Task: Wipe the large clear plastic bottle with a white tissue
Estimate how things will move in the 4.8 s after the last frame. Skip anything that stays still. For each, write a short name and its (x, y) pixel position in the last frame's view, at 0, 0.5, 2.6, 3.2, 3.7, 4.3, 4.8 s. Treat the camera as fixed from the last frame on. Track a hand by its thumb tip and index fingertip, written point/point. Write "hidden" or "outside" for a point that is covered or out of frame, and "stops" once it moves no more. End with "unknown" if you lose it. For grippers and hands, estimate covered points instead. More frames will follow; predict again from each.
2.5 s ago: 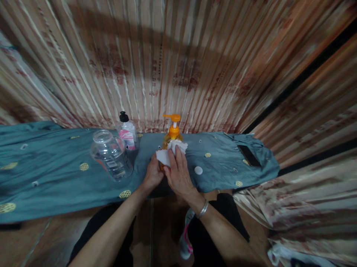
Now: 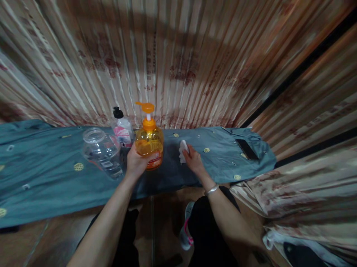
orange pump soap bottle: (150, 144) (148, 142) (193, 128) stops
white tissue: (183, 151) (169, 159) (173, 165) stops
small clear bottle with pink label: (124, 133) (124, 133) (124, 133) (124, 133) (124, 133) (128, 131) (164, 143)
black bottle cap: (118, 113) (118, 113) (118, 113) (118, 113) (118, 113) (127, 115) (174, 118)
left hand: (158, 152)/(146, 143) (156, 151)/(143, 142) (178, 165)/(174, 148) (156, 179)/(159, 176) (158, 176)/(158, 169) (158, 171)/(157, 164) (159, 170)/(150, 153)
right hand: (178, 151)/(177, 149) (162, 173)/(157, 166) (182, 140)/(200, 130) (194, 143)/(202, 137) (148, 140)/(148, 132) (123, 131)/(130, 122) (161, 134)/(173, 126)

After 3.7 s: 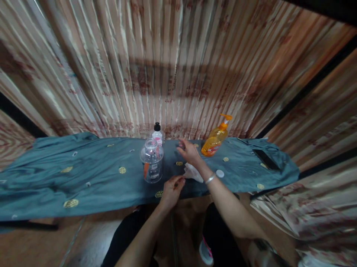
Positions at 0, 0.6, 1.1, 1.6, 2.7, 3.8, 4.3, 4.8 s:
small clear bottle with pink label: (157, 141) (160, 140) (193, 150) (188, 157) (185, 162) stops
black bottle cap: (157, 127) (163, 127) (204, 129) (199, 135) (197, 138) (199, 139) stops
left hand: (186, 180)/(184, 174) (185, 176)/(182, 170) (186, 176)/(176, 160) (191, 172)/(179, 157) (188, 179)/(176, 160) stops
right hand: (176, 148)/(175, 141) (155, 140)/(160, 133) (190, 143)/(197, 136) (189, 141)/(189, 138) (193, 139)/(192, 139) (195, 140)/(194, 142) stops

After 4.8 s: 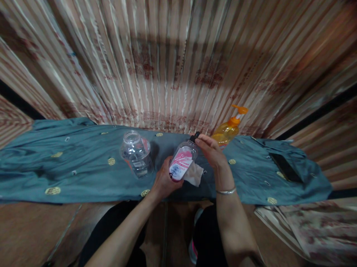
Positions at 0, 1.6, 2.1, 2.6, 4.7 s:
small clear bottle with pink label: (182, 161) (184, 159) (191, 159) (207, 150) (195, 154)
black bottle cap: (195, 137) (214, 163) (218, 169) hidden hidden
right hand: (192, 139)/(193, 139) (210, 166)/(208, 161) (192, 170)/(190, 158) (198, 159)/(203, 155) (190, 166)/(197, 159)

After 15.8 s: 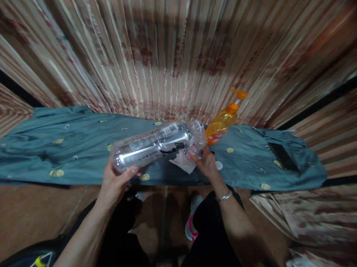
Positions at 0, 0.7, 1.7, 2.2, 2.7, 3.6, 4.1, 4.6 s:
large clear plastic bottle: (155, 145) (150, 146) (146, 147) (144, 148) (143, 148) (143, 148) (142, 148) hidden
left hand: (139, 166)/(130, 153) (136, 164)/(125, 148) (132, 167)/(118, 148) (130, 167)/(119, 150) (130, 168)/(120, 152) stops

